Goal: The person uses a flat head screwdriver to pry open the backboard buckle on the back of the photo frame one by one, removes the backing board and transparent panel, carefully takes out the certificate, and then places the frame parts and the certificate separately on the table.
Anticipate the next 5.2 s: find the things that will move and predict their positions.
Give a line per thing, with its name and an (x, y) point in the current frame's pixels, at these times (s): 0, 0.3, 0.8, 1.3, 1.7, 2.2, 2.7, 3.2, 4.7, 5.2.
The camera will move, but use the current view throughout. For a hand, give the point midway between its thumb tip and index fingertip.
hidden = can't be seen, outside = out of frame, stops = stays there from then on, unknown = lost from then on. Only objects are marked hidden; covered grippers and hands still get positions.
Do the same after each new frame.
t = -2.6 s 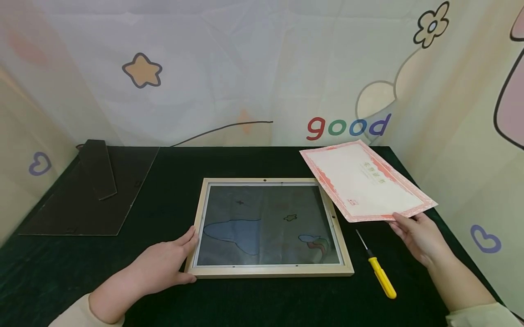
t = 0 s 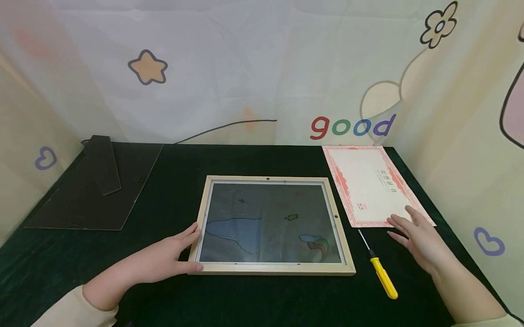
wooden photo frame: (270, 223) (270, 223) (270, 226) (265, 235) stops
transparent panel: (270, 223) (270, 222) (270, 225) (265, 234) (265, 231) (265, 233) (266, 231) (265, 224) (265, 209) (265, 208)
left hand: (211, 240) (209, 228) (205, 228) (199, 234) (198, 231) (205, 236) (208, 242) (202, 239) (210, 222) (210, 220)
right hand: (390, 207) (342, 230) (331, 245) (337, 255) (339, 258) (338, 260) (336, 258) (335, 243) (329, 222) (329, 218)

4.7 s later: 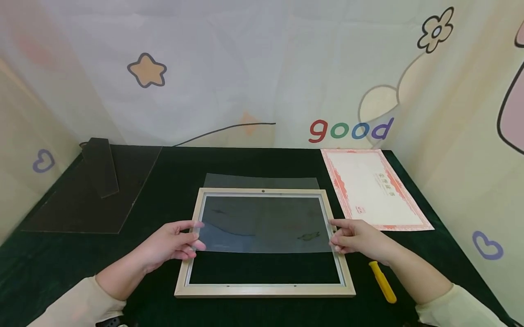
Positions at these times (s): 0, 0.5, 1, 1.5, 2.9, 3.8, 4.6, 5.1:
transparent panel: (264, 213) (264, 212) (263, 203) (263, 197) (262, 176) (260, 170) stops
left hand: (208, 226) (208, 224) (205, 217) (206, 210) (208, 192) (213, 185) (205, 203) (204, 230)
right hand: (328, 226) (328, 222) (328, 214) (327, 211) (320, 195) (314, 191) (327, 202) (326, 219)

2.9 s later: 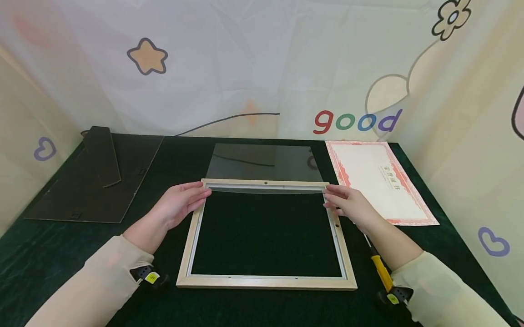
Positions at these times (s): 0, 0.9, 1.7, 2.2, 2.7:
left hand: (210, 183) (216, 176) (208, 194) (206, 221) unknown
right hand: (324, 188) (318, 183) (331, 195) (329, 212) unknown

